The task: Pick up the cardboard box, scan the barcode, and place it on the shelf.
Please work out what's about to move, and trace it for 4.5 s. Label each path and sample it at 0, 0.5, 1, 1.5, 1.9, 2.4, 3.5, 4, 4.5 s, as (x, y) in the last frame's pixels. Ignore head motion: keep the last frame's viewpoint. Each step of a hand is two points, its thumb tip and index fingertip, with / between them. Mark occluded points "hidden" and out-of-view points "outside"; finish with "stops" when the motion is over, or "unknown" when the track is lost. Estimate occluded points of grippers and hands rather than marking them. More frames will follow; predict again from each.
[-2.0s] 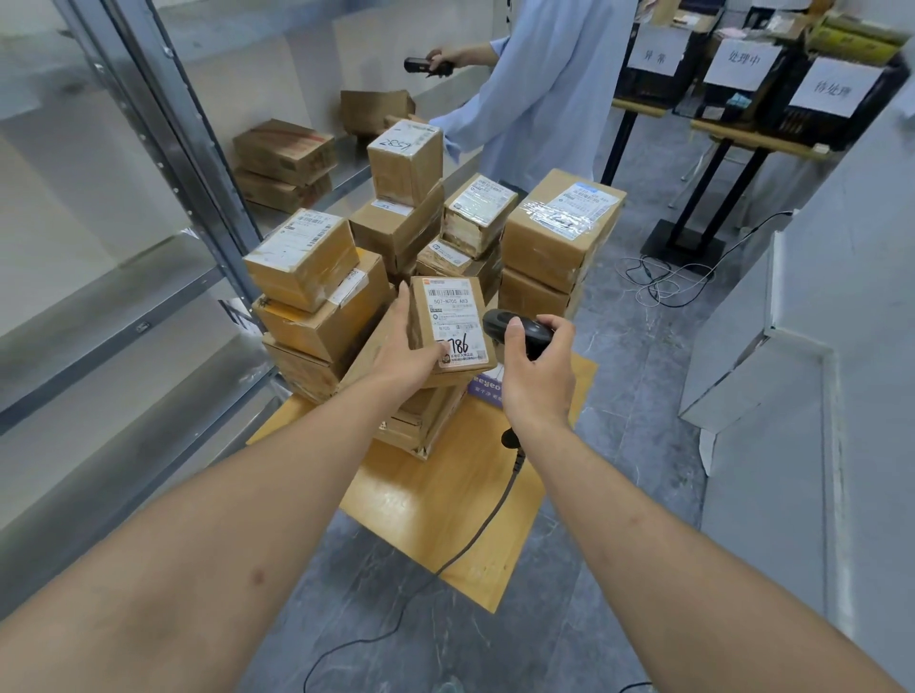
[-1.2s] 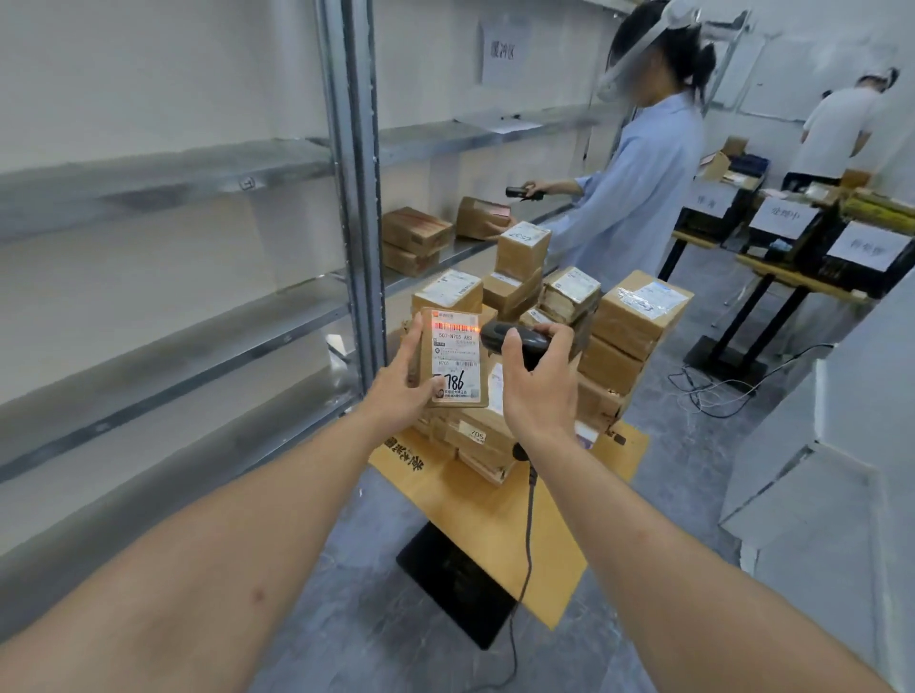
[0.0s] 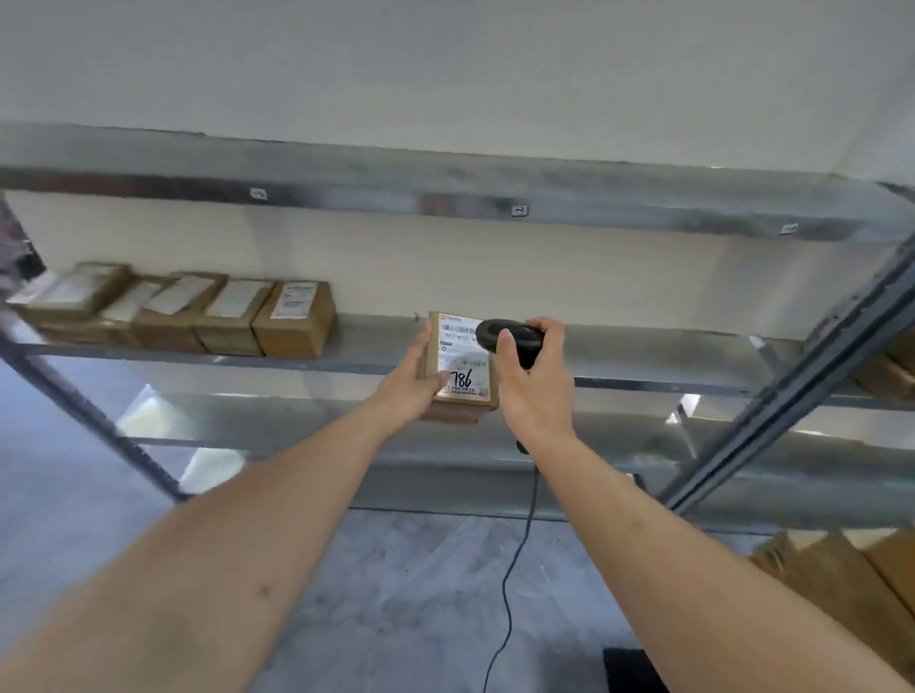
black handheld barcode scanner: (510, 339) (416, 294) (388, 288) (394, 287) (396, 284) (431, 281) outside outside outside
small cardboard box marked 786: (462, 364) (390, 326) (372, 322) (365, 318) (350, 315) stops
left hand: (455, 376)/(435, 314) (373, 327)/(358, 286) (355, 308)/(344, 283) (376, 323)/(383, 301) (363, 319)/(370, 299) (399, 312)/(402, 300) outside/(858, 626) outside outside
right hand: (510, 331)/(526, 324) (413, 288)/(427, 282) (385, 282)/(401, 281) (391, 282)/(406, 281) (393, 279)/(409, 278) (427, 274)/(446, 276) outside outside outside

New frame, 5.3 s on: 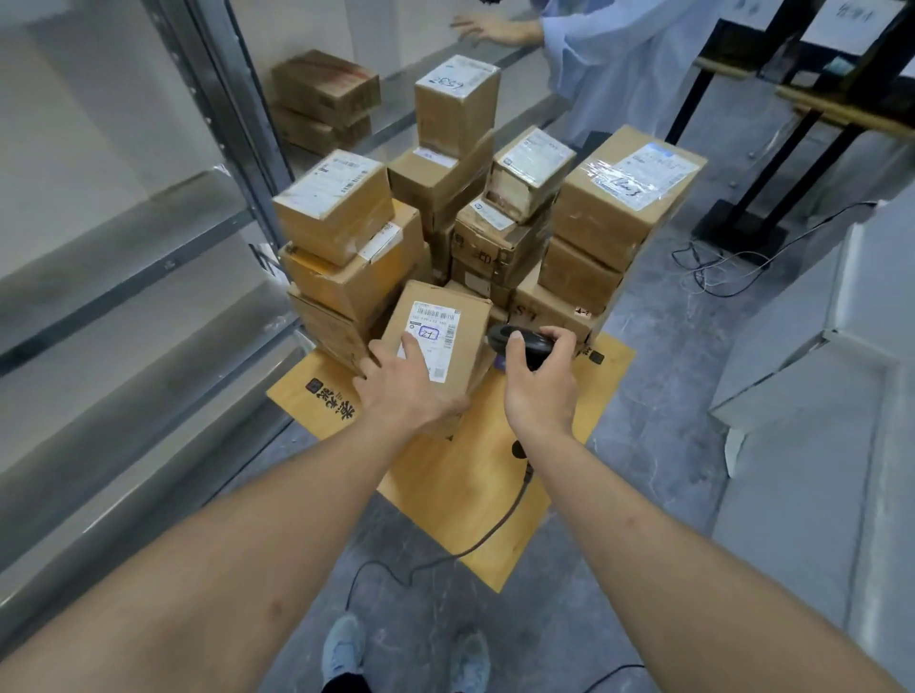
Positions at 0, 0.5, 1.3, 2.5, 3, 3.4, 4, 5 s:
black handheld barcode scanner: (522, 343) (513, 335) (472, 343) (320, 468) outside outside outside outside
large cardboard box marked 2-2: (433, 343) (439, 356) (447, 367) (285, 455) (21, 488) outside outside outside
left hand: (474, 403)/(402, 334) (415, 364)/(394, 327) (413, 394)/(393, 330) (238, 565)/(147, 453) outside outside outside outside
right hand: (523, 334)/(538, 334) (514, 326)/(529, 326) (472, 335)/(490, 334) (305, 452)/(359, 426) outside outside outside outside

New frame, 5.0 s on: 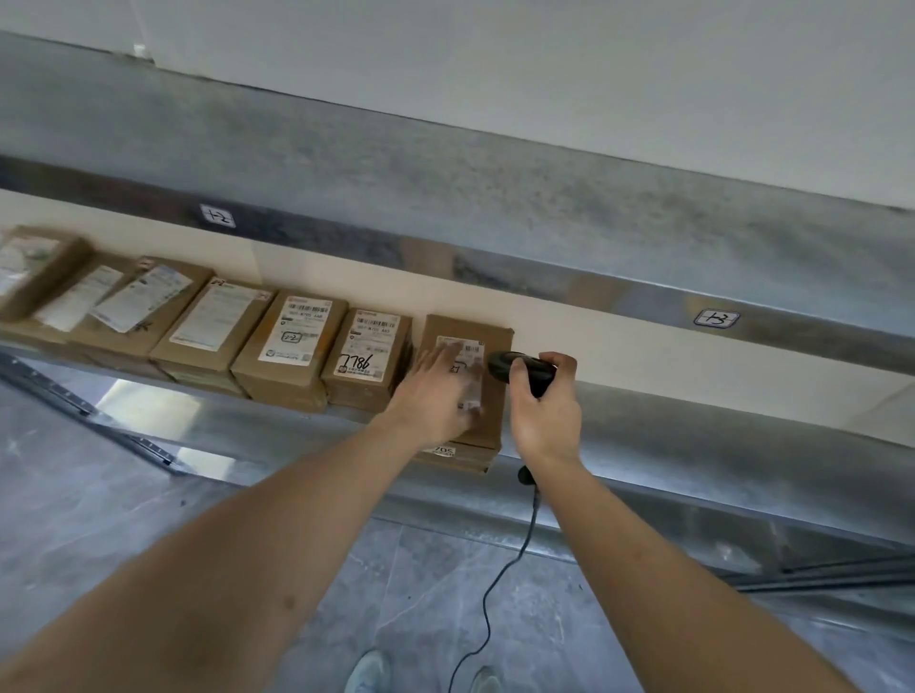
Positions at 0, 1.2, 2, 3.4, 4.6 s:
black handheld barcode scanner: (522, 370) (595, 440) hidden outside outside
large cardboard box marked 2-2: (463, 386) (441, 374) stops
left hand: (474, 411)/(479, 359) (528, 465)/(532, 404) outside outside outside
right hand: (523, 362)/(540, 360) (599, 434)/(620, 437) unknown

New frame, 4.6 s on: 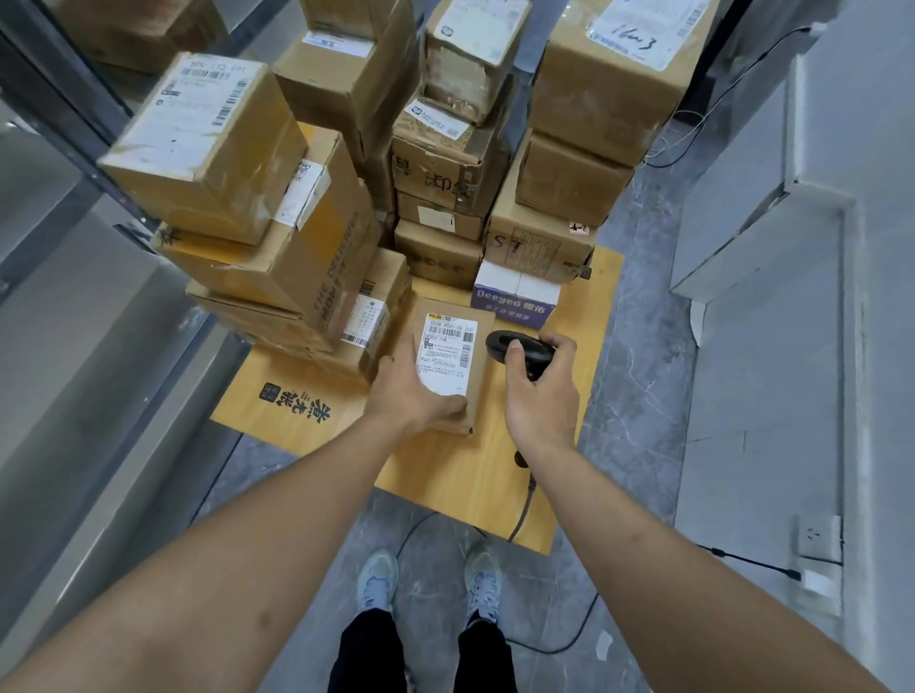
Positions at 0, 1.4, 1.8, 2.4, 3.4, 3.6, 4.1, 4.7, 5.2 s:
black handheld barcode scanner: (520, 350) (550, 356) (542, 372) (547, 522) outside hidden outside outside outside
flat cardboard box with yellow-logo label: (445, 361) (490, 361) (462, 343) (424, 404) outside outside outside outside outside
left hand: (472, 405)/(413, 336) (473, 401)/(451, 309) (422, 408)/(403, 289) (409, 513)/(317, 386) outside outside outside outside outside
right hand: (520, 342)/(540, 337) (557, 350)/(575, 346) (553, 363)/(579, 361) (561, 522)/(599, 487) unknown

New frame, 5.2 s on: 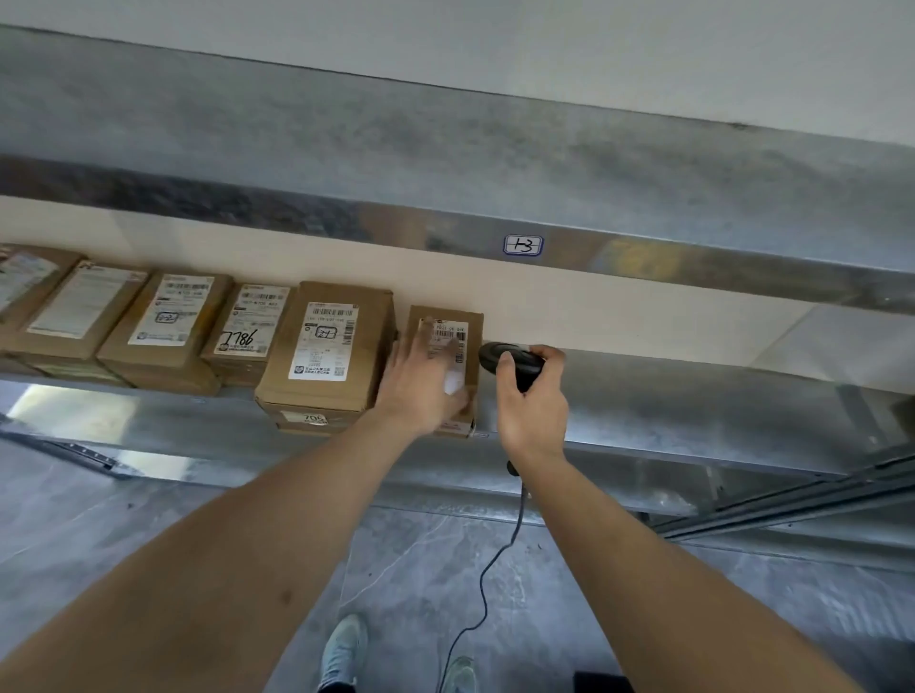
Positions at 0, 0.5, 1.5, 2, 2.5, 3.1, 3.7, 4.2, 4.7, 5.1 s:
black handheld barcode scanner: (512, 361) (490, 358) (563, 430) outside hidden hidden hidden hidden hidden hidden
flat cardboard box with yellow-logo label: (445, 363) (424, 357) stops
left hand: (470, 387)/(453, 333) (463, 393)/(434, 329) (472, 439)/(473, 393) outside/(649, 690) unknown
right hand: (510, 354)/(531, 353) (490, 351)/(511, 350) (567, 426)/(602, 421) outside unknown

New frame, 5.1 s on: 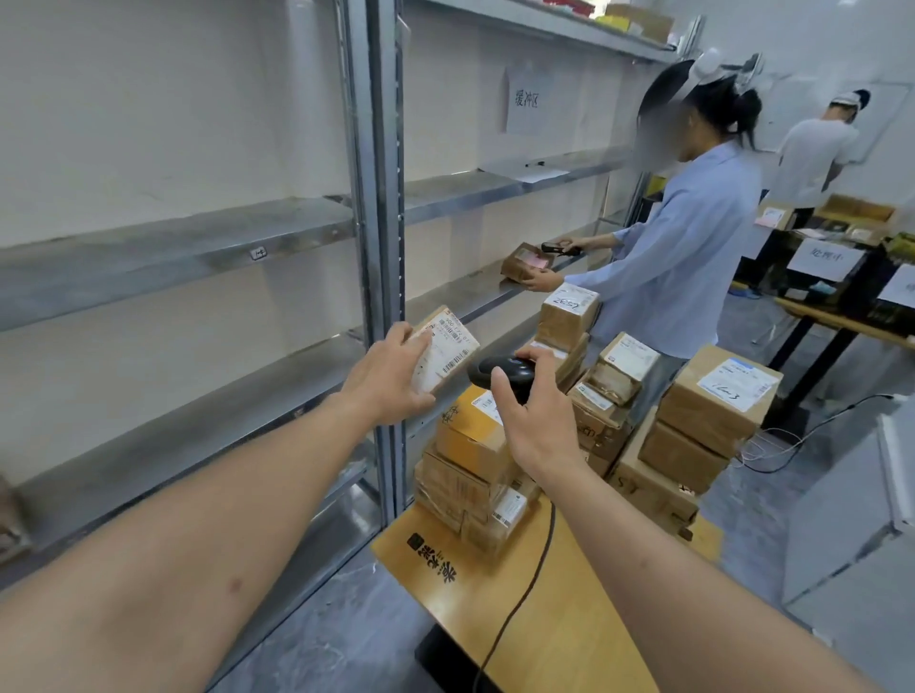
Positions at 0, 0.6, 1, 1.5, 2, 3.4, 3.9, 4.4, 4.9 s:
black handheld barcode scanner: (503, 374) (328, 400) outside outside outside hidden hidden hidden hidden
small taped cardboard box with large white label: (440, 350) (255, 408) outside outside hidden hidden hidden hidden hidden
left hand: (438, 398)/(426, 329) (296, 440)/(230, 400) outside outside unknown
right hand: (498, 368)/(513, 357) (320, 395)/(348, 379) outside/(17, 501) outside unknown

